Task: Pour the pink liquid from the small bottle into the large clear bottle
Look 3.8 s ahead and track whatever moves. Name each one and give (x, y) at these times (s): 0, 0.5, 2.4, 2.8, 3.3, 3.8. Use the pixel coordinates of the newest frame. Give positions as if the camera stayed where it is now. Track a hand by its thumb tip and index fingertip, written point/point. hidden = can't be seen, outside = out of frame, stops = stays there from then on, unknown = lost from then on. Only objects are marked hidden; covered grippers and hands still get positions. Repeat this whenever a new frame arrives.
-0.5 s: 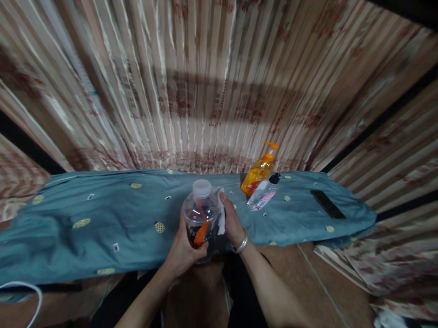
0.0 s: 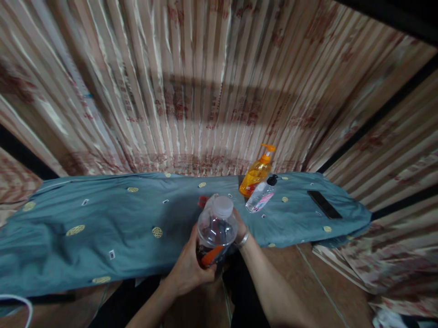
large clear bottle with white cap and orange handle: (216, 233) (205, 226) (196, 212) (199, 218) (191, 222) (189, 214)
white wipe: (211, 200) (222, 217) (209, 211) (216, 212) (206, 219) (202, 216)
left hand: (213, 260)/(205, 218) (205, 254)/(194, 216) (200, 233)/(173, 207) (200, 239)/(173, 206) (197, 237)/(172, 204) (194, 233)/(169, 209)
right hand: (216, 197)/(213, 201) (217, 194)/(208, 199) (184, 226)/(203, 188) (191, 229)/(206, 191) (184, 238)/(192, 198) (179, 229)/(197, 192)

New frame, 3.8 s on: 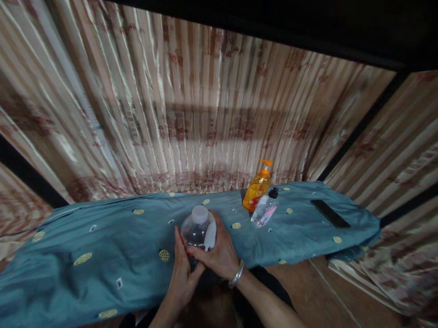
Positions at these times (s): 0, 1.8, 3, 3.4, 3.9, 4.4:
large clear bottle with white cap and orange handle: (197, 232) (186, 234) (164, 237) (163, 236) (168, 219) hidden
white wipe: (210, 234) (196, 235) (199, 261) (185, 295) (231, 223) (190, 256)
left hand: (203, 253)/(177, 228) (197, 250)/(185, 234) (178, 248)/(164, 242) (182, 242)/(160, 232) (182, 229)/(164, 219) unknown
right hand: (189, 249)/(203, 210) (195, 247)/(197, 216) (199, 231)/(185, 247) (184, 254)/(166, 274) (229, 229)/(227, 217) (197, 267)/(185, 256)

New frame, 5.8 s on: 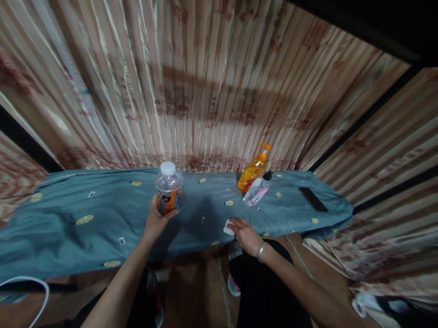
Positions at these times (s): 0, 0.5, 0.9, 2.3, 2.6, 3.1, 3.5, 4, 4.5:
white wipe: (229, 228) (231, 203) (210, 194) (239, 213) (226, 195) (193, 204) (192, 241) (244, 219) (222, 193)
left hand: (177, 208)/(160, 193) (164, 213)/(154, 204) (170, 221)/(161, 208) (198, 245)/(209, 240) (201, 247)/(210, 246) (193, 246)/(202, 240) (170, 246)/(175, 243) (171, 244)/(175, 242) (179, 237)/(184, 232)
right hand: (233, 236)/(220, 228) (238, 207)/(234, 205) (213, 199)/(210, 194) (245, 217)/(239, 213) (229, 198)/(226, 195) (197, 208)/(191, 202) (203, 245)/(189, 239) (250, 223)/(242, 218) (227, 196)/(222, 193)

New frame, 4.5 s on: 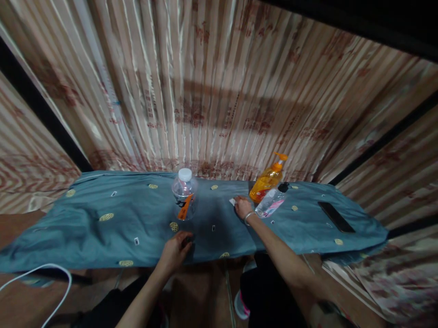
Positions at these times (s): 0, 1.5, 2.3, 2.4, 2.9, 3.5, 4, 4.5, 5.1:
white wipe: (233, 201) (213, 226) (217, 225) (216, 226) (214, 232) (245, 216) (210, 207) (210, 251) (235, 236)
left hand: (189, 243)/(194, 239) (209, 226)/(208, 222) (205, 226)/(197, 212) (205, 230)/(197, 213) (193, 232)/(188, 220) (190, 239)/(189, 229) (183, 243)/(185, 238) (186, 239)/(185, 232) (195, 237)/(194, 230)
right hand: (238, 205)/(233, 201) (221, 225)/(219, 216) (224, 215)/(227, 211) (228, 215)/(230, 207) (200, 237)/(195, 224) (249, 222)/(241, 213) (211, 212)/(207, 204) (221, 260)/(206, 247) (232, 228)/(232, 218)

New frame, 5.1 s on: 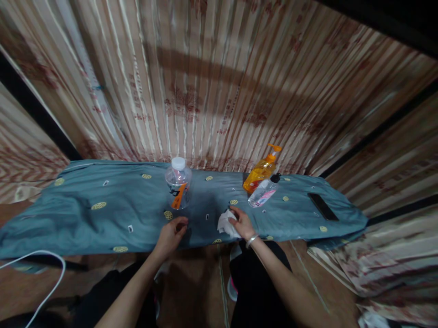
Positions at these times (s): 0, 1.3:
white wipe: (228, 224) (214, 212)
right hand: (225, 217)/(225, 207) (220, 226)/(217, 209)

